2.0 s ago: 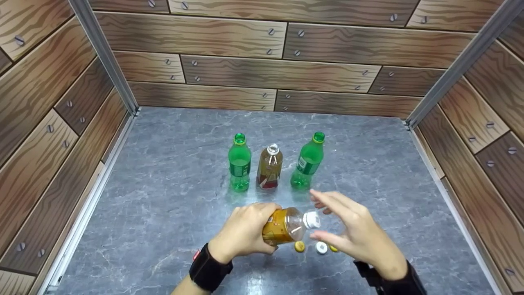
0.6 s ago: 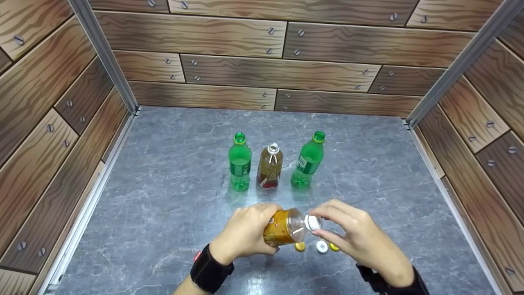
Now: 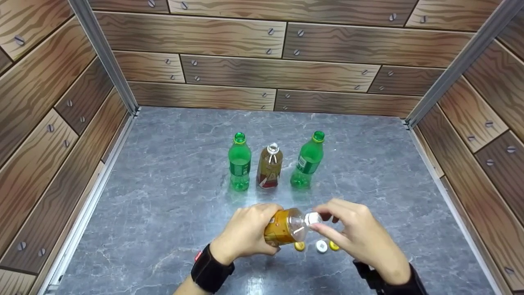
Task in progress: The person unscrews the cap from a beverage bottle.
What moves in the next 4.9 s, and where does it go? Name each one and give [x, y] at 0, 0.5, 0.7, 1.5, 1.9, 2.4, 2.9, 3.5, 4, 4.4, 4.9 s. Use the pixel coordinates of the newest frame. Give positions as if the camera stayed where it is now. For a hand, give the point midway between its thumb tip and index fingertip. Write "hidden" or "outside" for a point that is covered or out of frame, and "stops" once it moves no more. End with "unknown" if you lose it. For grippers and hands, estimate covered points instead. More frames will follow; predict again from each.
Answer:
clear bottle of amber drink with yellow label: [279, 227] [279, 227] [279, 226] [279, 227] [278, 227] [279, 227] [278, 228] [277, 227] [274, 227] [274, 227] [266, 225]
right hand: [316, 223] [314, 225] [315, 219] [315, 220] [314, 225] [314, 220] [315, 225] [315, 221] [311, 223] [310, 224] [305, 222]

